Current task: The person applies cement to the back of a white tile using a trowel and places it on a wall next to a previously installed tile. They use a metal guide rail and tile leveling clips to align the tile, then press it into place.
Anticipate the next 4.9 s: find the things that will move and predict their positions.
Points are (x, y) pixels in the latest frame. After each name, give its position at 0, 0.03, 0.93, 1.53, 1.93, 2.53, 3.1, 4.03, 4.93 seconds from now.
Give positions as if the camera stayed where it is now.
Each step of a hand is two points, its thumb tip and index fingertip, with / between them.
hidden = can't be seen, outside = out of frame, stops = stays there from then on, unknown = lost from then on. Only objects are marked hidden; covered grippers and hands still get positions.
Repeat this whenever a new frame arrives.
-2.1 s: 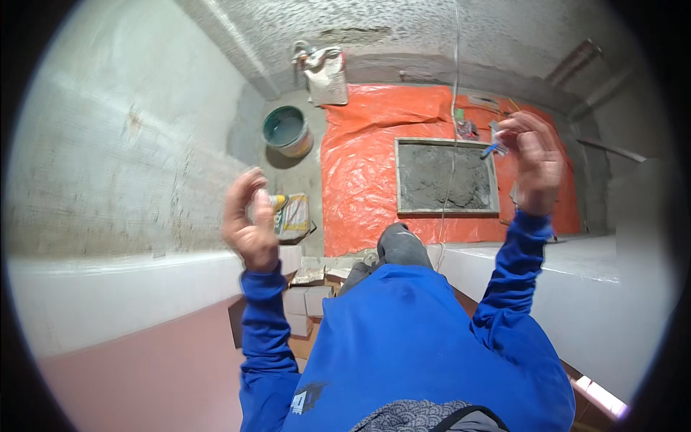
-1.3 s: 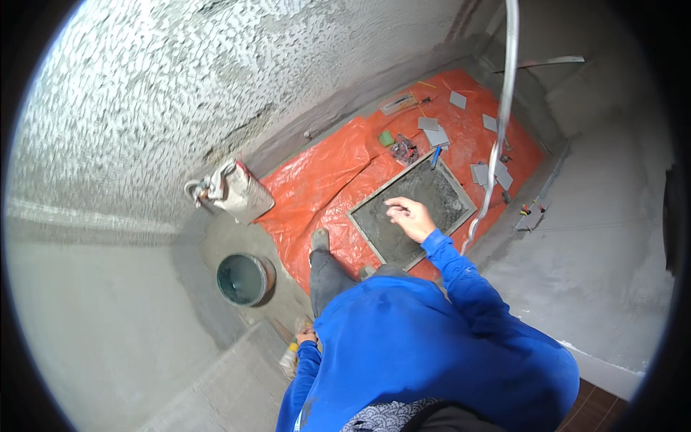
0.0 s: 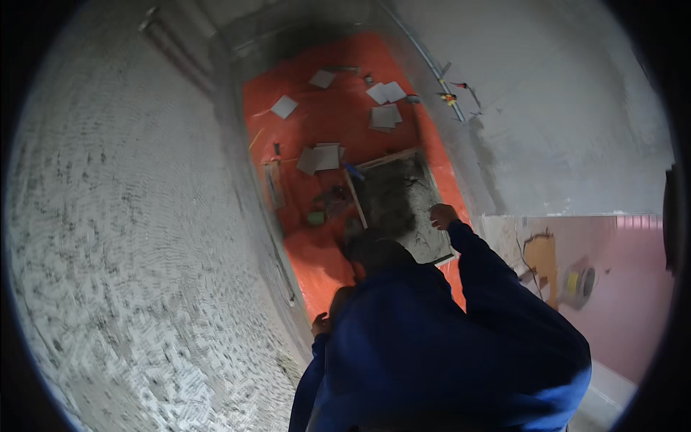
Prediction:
left hand: (330, 318)/(328, 313) (323, 310)/(321, 305) (281, 133)/(289, 131) (274, 93)/(278, 98) (289, 61)/(289, 64) (296, 52)/(293, 57) (416, 73)/(419, 75) (446, 67)/(454, 63) (447, 68)/(455, 65)
right hand: (432, 213)/(430, 211) (427, 212)/(425, 211) (362, 210)/(363, 215) (327, 107)/(335, 110) (310, 104)/(313, 104) (317, 86)/(317, 86) (443, 117)/(444, 118) (471, 115)/(483, 123) (473, 122)/(483, 125)

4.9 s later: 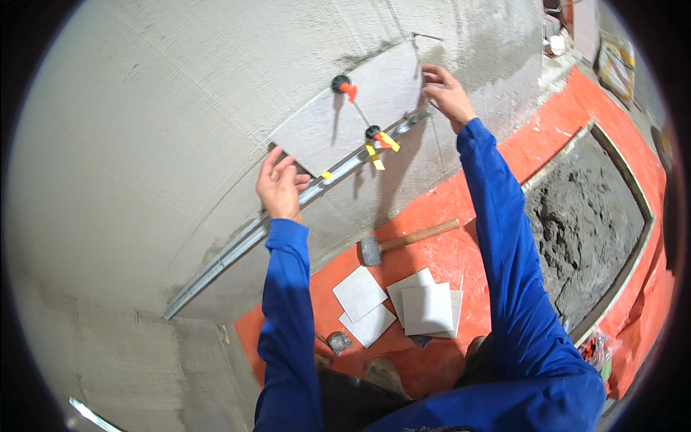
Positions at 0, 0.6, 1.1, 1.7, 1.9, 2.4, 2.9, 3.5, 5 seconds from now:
left hand: (290, 168)/(278, 150) (306, 149)/(297, 151) (313, 151)/(299, 151) (313, 150)/(304, 155) (313, 150)/(303, 155) (320, 174)/(308, 181) (330, 179)/(308, 177) (322, 178)/(298, 167) (338, 138)/(318, 111)
right hand: (424, 91)/(420, 70) (432, 94)/(429, 93) (451, 85)/(448, 82) (459, 83)/(455, 81) (463, 80)/(458, 78) (466, 65)/(458, 62) (477, 14)/(467, 14) unknown

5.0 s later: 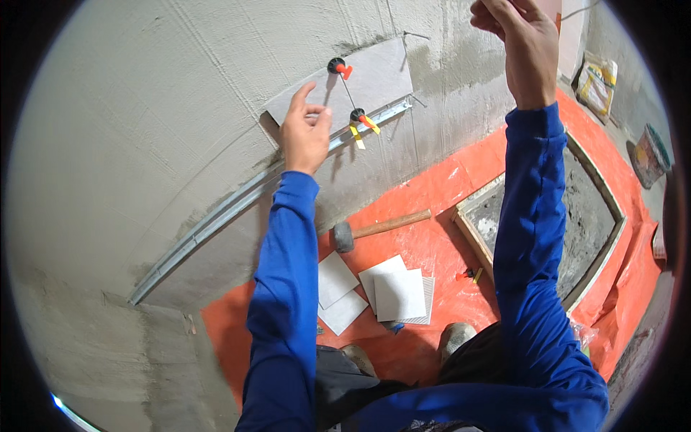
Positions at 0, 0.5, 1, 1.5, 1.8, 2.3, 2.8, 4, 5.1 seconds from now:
left hand: (327, 114)/(311, 88) (336, 97)/(319, 57) (339, 99)/(331, 59) (340, 102)/(331, 60) (333, 110)/(315, 72) (313, 127)/(300, 93) (318, 125)/(305, 94) (251, 105)/(247, 111) (119, 119)/(160, 118)
right hand: outside (464, 4)/outside (449, 16)/(439, 11) (427, 35)/(418, 31) (376, 76)/(373, 53) (357, 88)/(358, 54) (352, 86)/(352, 54) outside outside

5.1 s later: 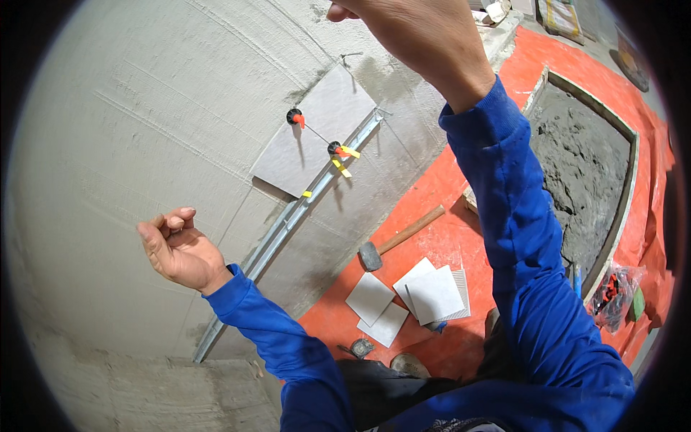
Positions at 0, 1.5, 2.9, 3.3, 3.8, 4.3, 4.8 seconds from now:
left hand: (138, 233)/(166, 223) (154, 218)/(157, 205) (192, 188)/(182, 173) (269, 158)/(245, 139) (313, 136)/(290, 103) stops
right hand: outside outside/(291, 2) (297, 7)/(288, 8) (294, 22)/(286, 27) (311, 76)/(306, 71) (315, 75)/(314, 71) (322, 74)/(318, 71)

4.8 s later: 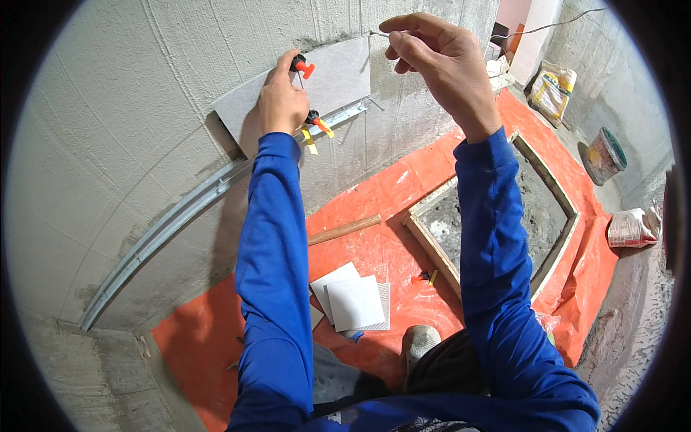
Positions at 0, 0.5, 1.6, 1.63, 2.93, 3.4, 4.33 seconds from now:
left hand: (292, 91)/(293, 53) (296, 93)/(288, 52) (301, 109)/(288, 62) (300, 108)/(288, 61) (196, 129)/(192, 135) (139, 121)/(155, 145) (187, 156)/(189, 143)
right hand: (392, 33)/(379, 28) (330, 66)/(338, 58) (309, 78)/(314, 81) (309, 77)/(313, 80) (568, 12)/(545, 5) outside (272, 147)/(282, 96)

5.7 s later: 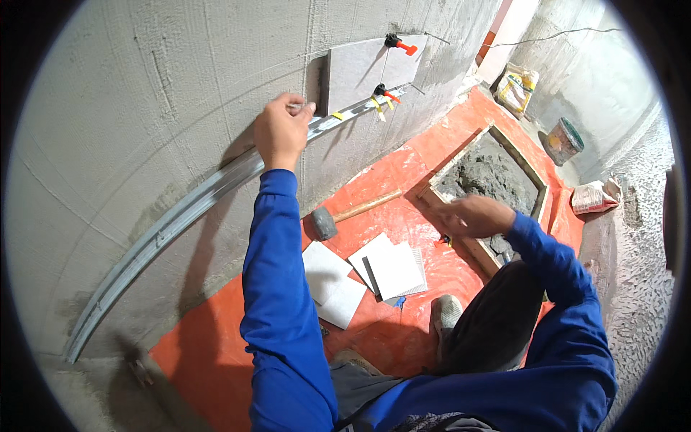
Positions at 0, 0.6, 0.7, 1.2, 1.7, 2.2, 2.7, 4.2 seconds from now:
left hand: (308, 106)/(299, 103) (312, 128)/(301, 127) (309, 124)/(296, 126) (313, 118)/(297, 123) (297, 112)/(279, 117) (279, 115)/(265, 118) (283, 111)/(263, 108) (310, 95)/(293, 95)
right hand: (450, 233)/(433, 211) (495, 279)/(488, 247) (504, 283)/(498, 251) (510, 287)/(504, 256) (494, 289)/(488, 257) (486, 310)/(485, 282) (535, 294)/(541, 280) (488, 387)/(472, 393)

